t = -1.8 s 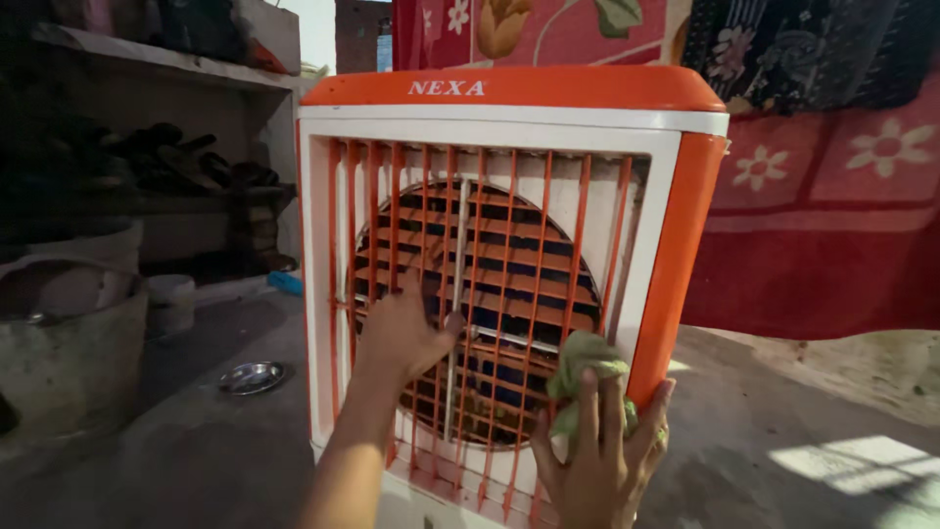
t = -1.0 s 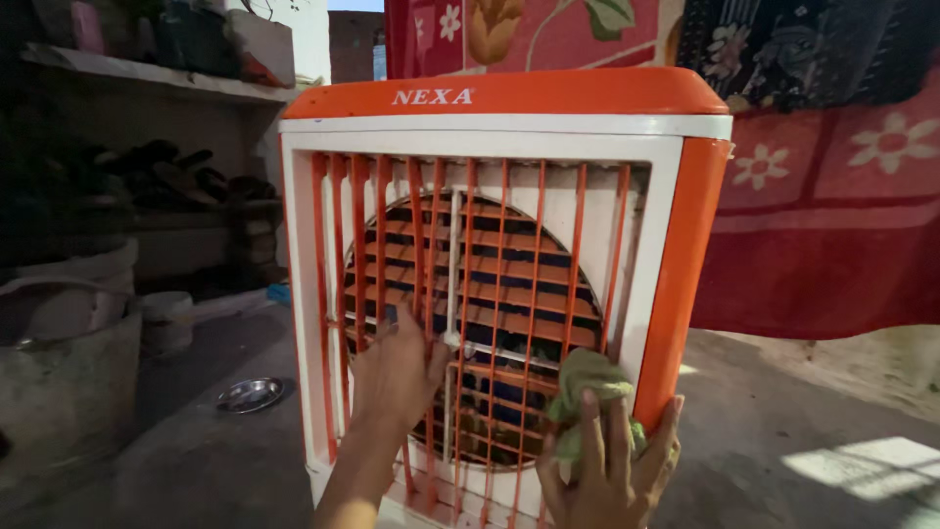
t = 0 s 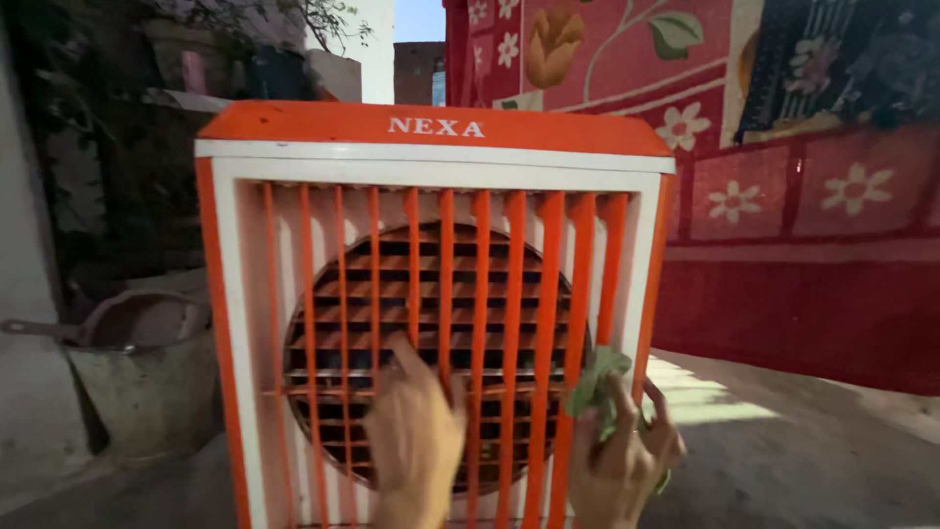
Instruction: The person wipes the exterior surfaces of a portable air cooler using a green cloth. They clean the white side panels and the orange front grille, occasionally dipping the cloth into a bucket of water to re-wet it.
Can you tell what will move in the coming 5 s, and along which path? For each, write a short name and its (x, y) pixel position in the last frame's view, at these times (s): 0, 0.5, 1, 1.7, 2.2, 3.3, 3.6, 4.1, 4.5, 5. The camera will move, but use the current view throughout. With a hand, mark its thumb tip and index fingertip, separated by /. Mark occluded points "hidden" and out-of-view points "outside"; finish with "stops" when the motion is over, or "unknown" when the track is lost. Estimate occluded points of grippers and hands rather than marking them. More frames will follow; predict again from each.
green cloth: (599, 385) (589, 307) (606, 329) (598, 386) (593, 396) (586, 421) (588, 409) (583, 444) stops
left hand: (447, 373)/(397, 352) (552, 313)/(540, 263) (562, 280)/(586, 231) (539, 319)/(561, 255) (555, 319)/(557, 263) (552, 335)/(559, 280) (554, 338)/(560, 278) (551, 334)/(561, 281) stops
right hand: (591, 403)/(615, 371) (636, 273)/(621, 248) (606, 277)/(634, 243) (606, 325)/(633, 297) (605, 336)/(623, 317) (600, 385)/(623, 359) (601, 359)/(622, 335) (600, 405)/(622, 383) stops

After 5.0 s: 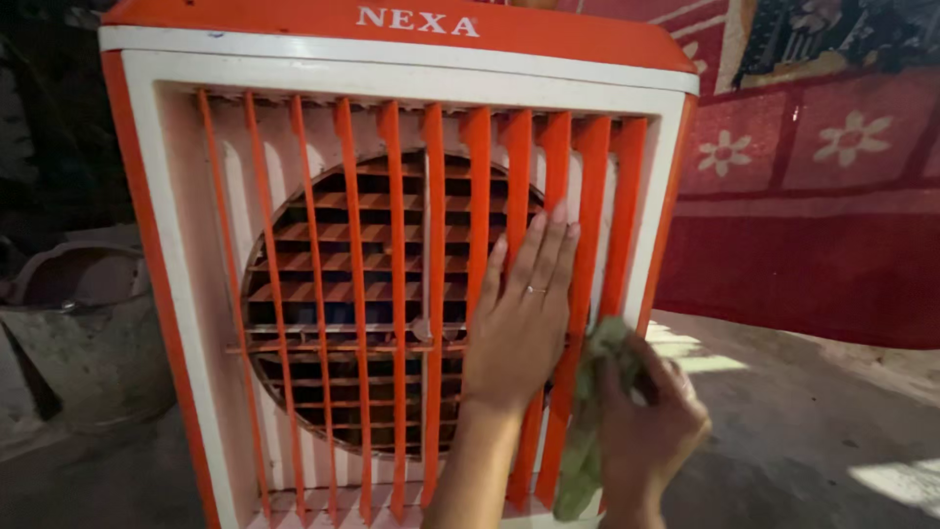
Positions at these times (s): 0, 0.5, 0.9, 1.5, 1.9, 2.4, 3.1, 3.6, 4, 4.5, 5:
green cloth: (589, 404) (587, 409) (583, 421) (590, 406) (588, 415) (590, 408) (587, 415) (583, 434) (588, 424) (570, 478) (582, 431)
left hand: (545, 286)/(566, 226) (547, 282)/(566, 221) (552, 285)/(566, 222) (547, 282)/(571, 221) (556, 284)/(570, 221) (554, 285)/(570, 222) (555, 284)/(567, 224) (556, 290)/(568, 229) (559, 296)/(570, 234) (557, 309)/(570, 241) (557, 304)/(569, 241)
right hand: (609, 362)/(634, 335) (604, 368)/(630, 345) (600, 384)/(623, 360) (611, 369)/(632, 347) (609, 386)/(627, 361) (610, 370)/(630, 348) (602, 383)/(628, 359) (598, 404)/(623, 375) (595, 384)/(622, 354) (580, 444)/(605, 428) (593, 375)/(618, 350)

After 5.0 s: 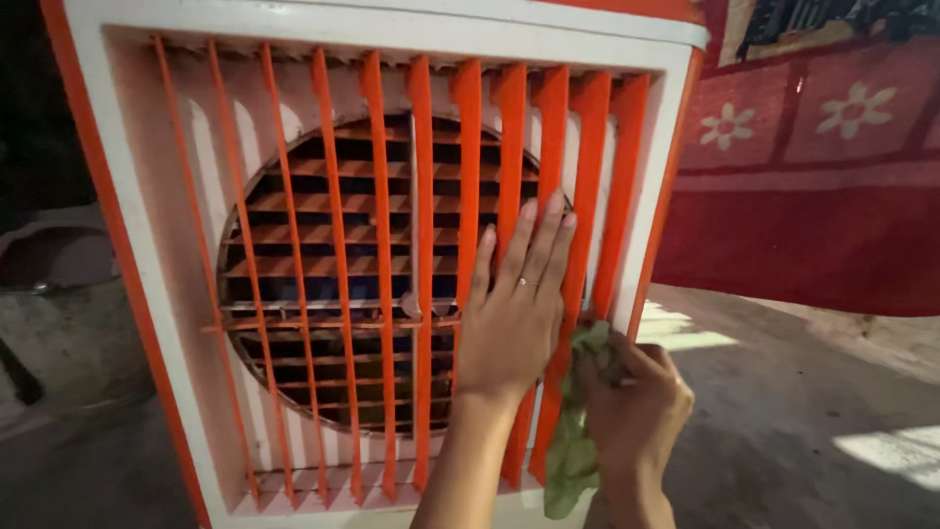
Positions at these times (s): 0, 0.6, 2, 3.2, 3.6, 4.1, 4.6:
green cloth: (574, 411) (549, 487) (548, 508) (520, 516) (525, 509) stops
left hand: (550, 282)/(564, 215) (553, 280)/(568, 219) (549, 317)/(558, 252) stops
right hand: (586, 355)/(611, 329) (565, 450)/(577, 444) (563, 496)/(578, 472) (535, 476)/(558, 475) (531, 468)/(559, 457) (534, 470)/(559, 451) (537, 466)/(565, 443)

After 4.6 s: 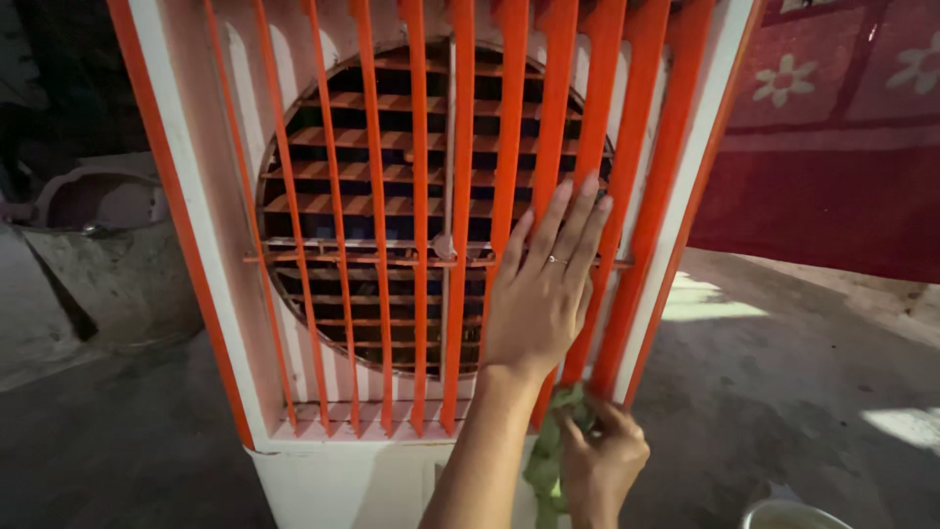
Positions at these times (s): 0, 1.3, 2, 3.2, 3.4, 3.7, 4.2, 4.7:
green cloth: (549, 448) (560, 431) (564, 403) (567, 407) (569, 396) (568, 390) (575, 376) (577, 360)
left hand: (591, 263)/(603, 196) (578, 267)/(598, 200) (579, 269)/(598, 198) (591, 268)/(601, 205) (591, 266)/(598, 206) (592, 263)/(600, 204) (600, 220)/(569, 136) (587, 219)/(569, 138)
right hand: (562, 413)/(591, 393) (571, 385)/(591, 372) (586, 346)/(604, 330) (581, 358)/(608, 343) (582, 338)/(603, 326) (581, 335)/(606, 322) (591, 328)/(619, 313) (594, 289)/(620, 270)

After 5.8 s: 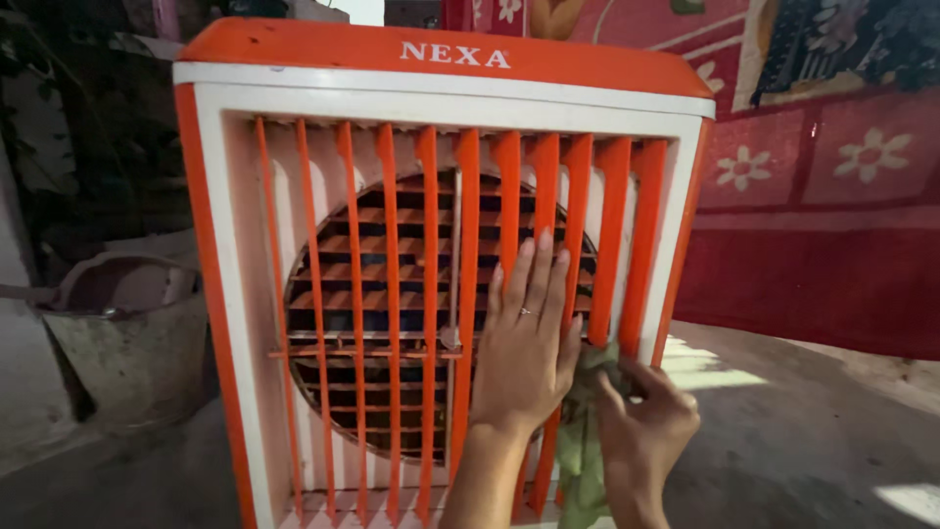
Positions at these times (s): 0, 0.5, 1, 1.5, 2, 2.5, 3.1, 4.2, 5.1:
green cloth: (583, 431) (589, 415) (591, 403) (590, 377) (597, 373) (602, 353) (589, 357) (611, 286) (604, 261)
left hand: (575, 316)/(559, 252) (579, 309)/(561, 247) (592, 297)/(557, 231) (591, 250)/(568, 181) (588, 248)/(566, 184) (591, 250)/(566, 186) (585, 248)/(567, 184) (604, 179)/(614, 93) (579, 172)/(595, 89)
right hand: (602, 370)/(623, 351) (598, 343)/(608, 337) (605, 341)/(617, 323) (597, 318)/(624, 296) (600, 308)/(622, 295) (606, 279)/(627, 268) (597, 281)/(619, 271) (612, 207)/(640, 198) (611, 222)/(626, 213)

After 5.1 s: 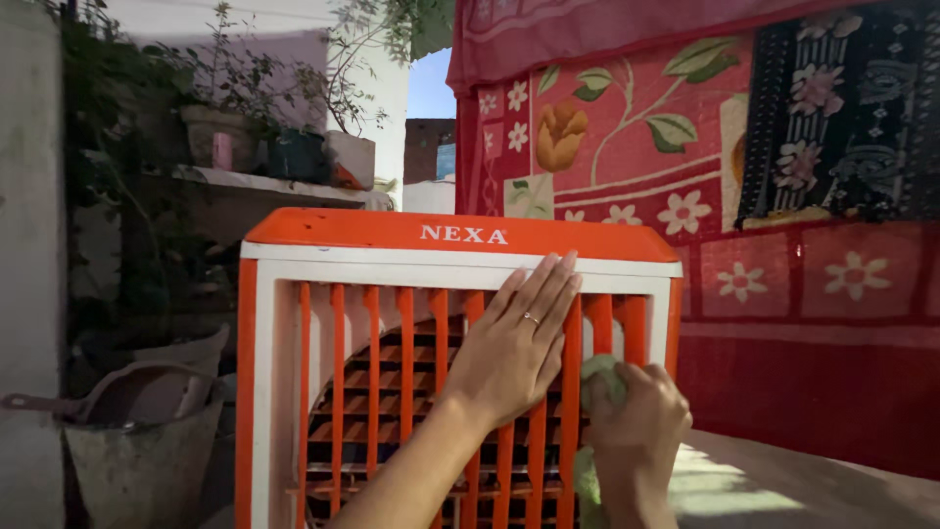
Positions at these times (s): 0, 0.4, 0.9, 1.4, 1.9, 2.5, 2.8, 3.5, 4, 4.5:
green cloth: (595, 411) (592, 387) (599, 386) (597, 403) (598, 416) (623, 414) (593, 385) (581, 336) (573, 342) (580, 356)
left hand: (562, 339)/(571, 274) (558, 346)/(571, 282) (558, 343)/(570, 279) (559, 342)/(571, 278) (561, 343)/(572, 277) (554, 342)/(574, 274) (545, 333)/(554, 267) stops
right hand: (599, 374)/(613, 365) (592, 311)/(614, 312) (602, 314)/(620, 305) (601, 338)/(618, 340) (596, 352)/(614, 352) (629, 365)/(631, 344) (608, 346)/(605, 306) (571, 324)/(614, 307) (585, 326)/(645, 291) (579, 343)/(631, 340)

